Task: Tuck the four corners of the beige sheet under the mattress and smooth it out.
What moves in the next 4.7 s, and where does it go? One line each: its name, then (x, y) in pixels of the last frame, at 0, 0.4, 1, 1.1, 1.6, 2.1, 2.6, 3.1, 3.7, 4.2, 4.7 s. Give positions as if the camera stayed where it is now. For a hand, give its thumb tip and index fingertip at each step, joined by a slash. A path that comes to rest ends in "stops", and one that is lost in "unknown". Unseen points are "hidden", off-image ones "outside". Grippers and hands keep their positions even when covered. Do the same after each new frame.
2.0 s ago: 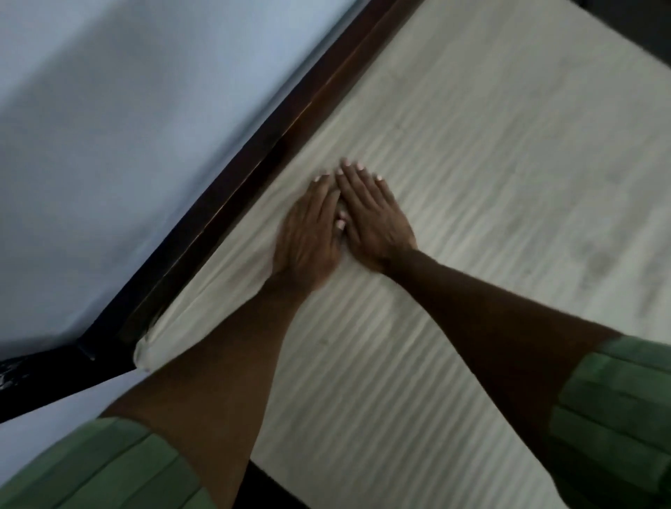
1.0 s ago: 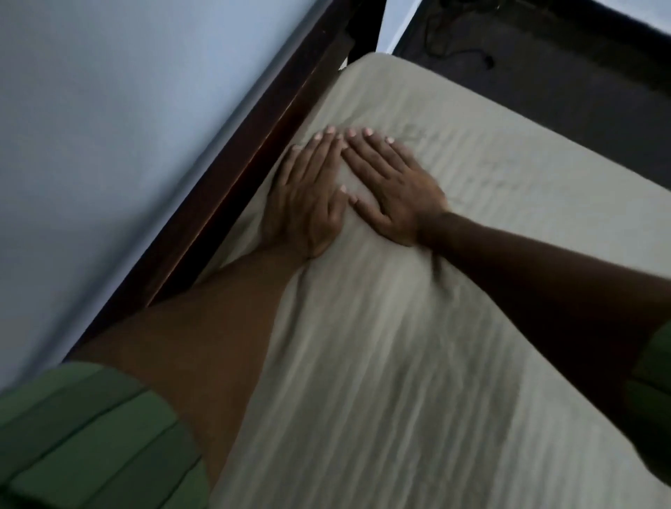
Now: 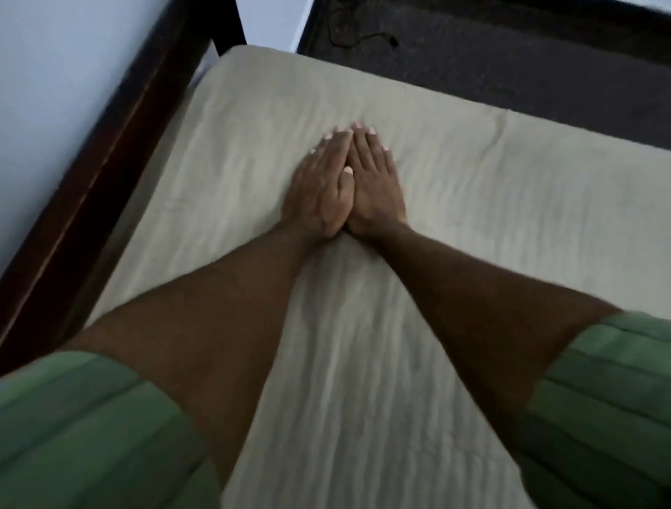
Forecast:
beige striped bed sheet: (388, 315) (422, 320) (452, 349) (435, 358) (408, 405) (389, 431) (403, 476) (393, 498) (415, 456) (427, 467) outside
left hand: (351, 174)/(347, 136) (354, 177)/(347, 151) (344, 306)/(337, 260) (307, 337)/(299, 290) (277, 471)/(266, 411) outside/(266, 500) outside outside outside/(256, 482) (311, 507)/(309, 445) outside
right hand: (336, 177)/(343, 136) (428, 180)/(452, 148) (331, 311)/(350, 264) (297, 350)/(310, 296) (277, 453)/(292, 390) (268, 507)/(287, 439) outside outside outside/(364, 447) outside/(306, 448) outside

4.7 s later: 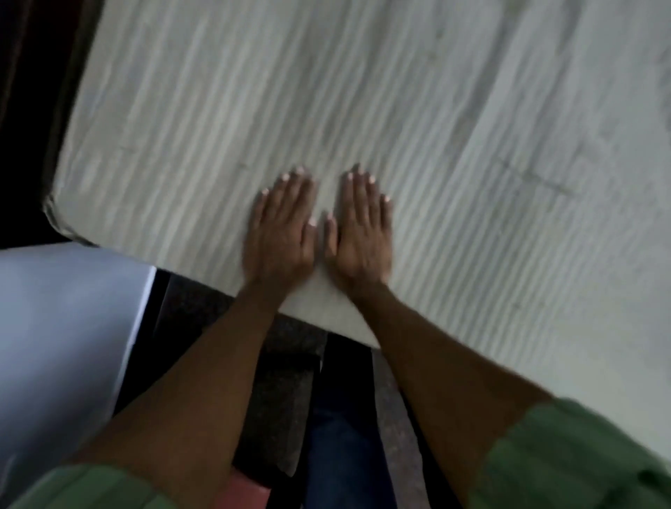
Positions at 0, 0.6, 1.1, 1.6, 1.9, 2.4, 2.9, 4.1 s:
beige striped bed sheet: (419, 136) (463, 135) (495, 91) (494, 188) (518, 155) (536, 128) (557, 83) (618, 84)
left hand: (310, 217)/(305, 178) (407, 202)/(403, 162) (458, 124)/(451, 85) (529, 81)/(522, 42) (571, 33)/outside outside outside outside
right hand: (333, 218)/(353, 181) (484, 224)/(523, 196) (467, 155)/(494, 114) (505, 114)/(532, 72) (575, 67)/(621, 34) (596, 18)/outside outside outside

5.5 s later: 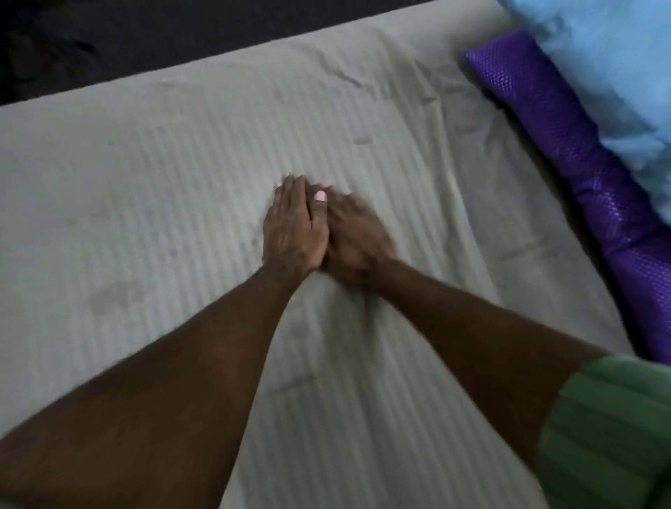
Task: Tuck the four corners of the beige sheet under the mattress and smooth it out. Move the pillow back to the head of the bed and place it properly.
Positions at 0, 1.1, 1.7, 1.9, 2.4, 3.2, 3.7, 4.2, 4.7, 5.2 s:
beige striped bed sheet: (315, 283) (293, 260) (319, 274) (325, 262) (352, 257) (344, 266) (331, 277) (337, 275) stops
light blue pillow: (619, 73) (619, 73) (619, 73) (619, 73) (619, 73) (619, 73) (619, 73) outside (596, 163) (542, 192)
purple dotted pillow: (592, 184) (592, 184) (592, 184) (592, 184) (592, 184) (592, 184) (592, 184) (592, 184) outside outside
left hand: (317, 194)/(298, 179) (428, 305)/(403, 281) (529, 383)/(491, 343) (569, 403)/(516, 357) (650, 449)/(607, 412) outside/(661, 404) outside outside outside outside/(648, 162)
right hand: (310, 234)/(310, 187) (405, 373)/(403, 331) (502, 451)/(503, 400) (558, 425)/(575, 382) (642, 482)/(620, 425) (609, 468)/(590, 431) outside outside outside outside

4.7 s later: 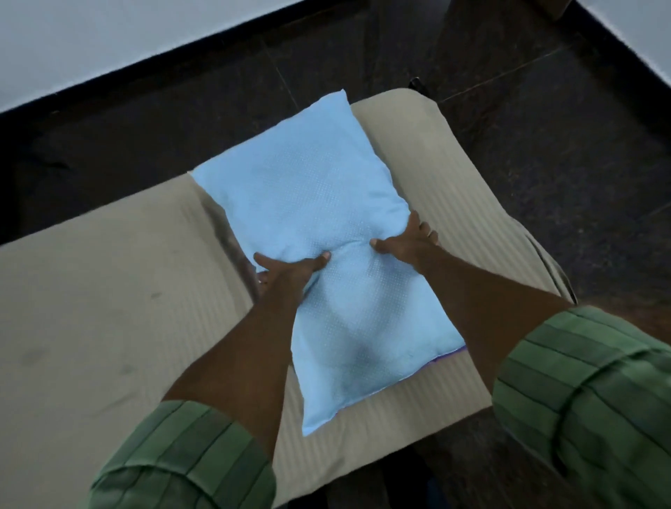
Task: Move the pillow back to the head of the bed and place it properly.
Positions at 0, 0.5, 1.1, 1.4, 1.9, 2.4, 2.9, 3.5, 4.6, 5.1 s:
beige striped bed sheet: (199, 315) (199, 315) (199, 315) (199, 315) (199, 315) (199, 315) (289, 292) (306, 299) (310, 274) (315, 262)
light blue pillow: (335, 247) (336, 258) (299, 276) (207, 315) (138, 352) (128, 358) (59, 388) stops
purple dotted pillow: (449, 355) (411, 370) (290, 331) (229, 310) (126, 276) (128, 271) (114, 304) stops
left hand: (331, 253)/(255, 255) (333, 261)/(304, 263) (246, 309)/(229, 305) (83, 396)/(84, 372) (1, 439)/outside (40, 411)/(5, 390) (210, 360)/(209, 340) (260, 277)/(252, 263) (265, 216)/(259, 200) (260, 205)/(254, 190)
right hand: (368, 244)/(415, 214) (364, 250)/(383, 233) (298, 287)/(326, 264) (151, 366)/(204, 321) (41, 429)/(100, 383) (78, 397)/(120, 366) (219, 354)/(228, 339) (278, 261)/(281, 243) (290, 195)/(290, 190) (295, 162)/(302, 152)

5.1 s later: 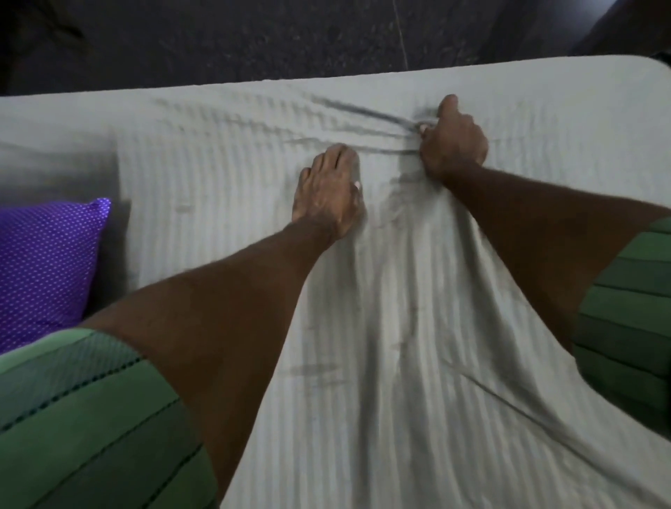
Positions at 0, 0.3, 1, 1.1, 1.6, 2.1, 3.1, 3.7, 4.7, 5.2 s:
beige striped bed sheet: (377, 283) (389, 277) (478, 375) (488, 414) outside outside outside hidden hidden outside
left hand: (352, 181)/(349, 150) (364, 175)/(360, 150) (394, 243)/(389, 213) (412, 264)/(405, 231) (393, 327)/(385, 297) (392, 439)/(379, 399) outside outside (483, 430)/(452, 377) (453, 312)/(418, 279)
right hand: (432, 124)/(448, 110) (463, 109)/(471, 95) (453, 245)/(470, 222) (454, 266)/(474, 252) (441, 316)/(453, 289) (503, 397)/(534, 362) outside outside (438, 452)/(440, 401) (480, 302)/(491, 264)

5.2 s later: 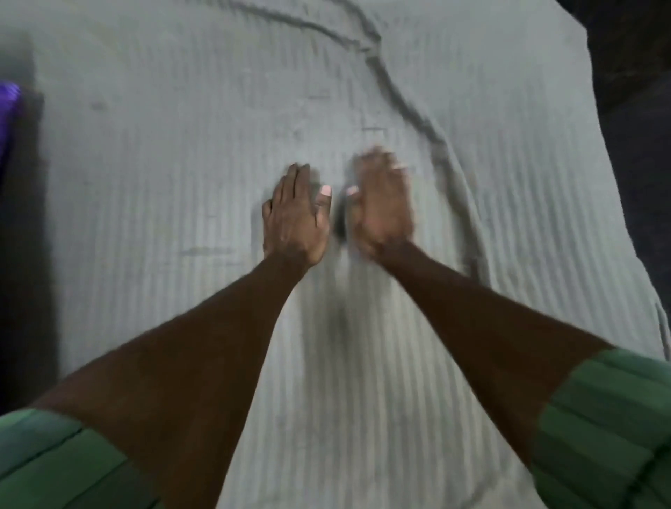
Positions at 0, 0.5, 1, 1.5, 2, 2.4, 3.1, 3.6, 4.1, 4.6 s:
beige striped bed sheet: (335, 241) (343, 219) (341, 184) (369, 177) (383, 169) (396, 167) (415, 160) (443, 174) (437, 178) (413, 201)
left hand: (322, 188)/(302, 168) (349, 119)/(332, 102) (362, 66)/(346, 43) (400, 54)/(385, 28) (406, 56)/(394, 30) (421, 48)/(407, 23) (442, 52)/(437, 21) (499, 64)/(492, 41) (473, 89)/(468, 69) (462, 165)/(449, 141)
right hand: (356, 189)/(370, 159) (343, 140)/(364, 101) (434, 60)/(440, 50) (440, 60)/(448, 50) (465, 31)/(473, 33) (482, 21)/(489, 18) (542, 17)/(560, 3) (567, 10)/outside (568, 73)/(593, 57) (579, 139)/(609, 125)

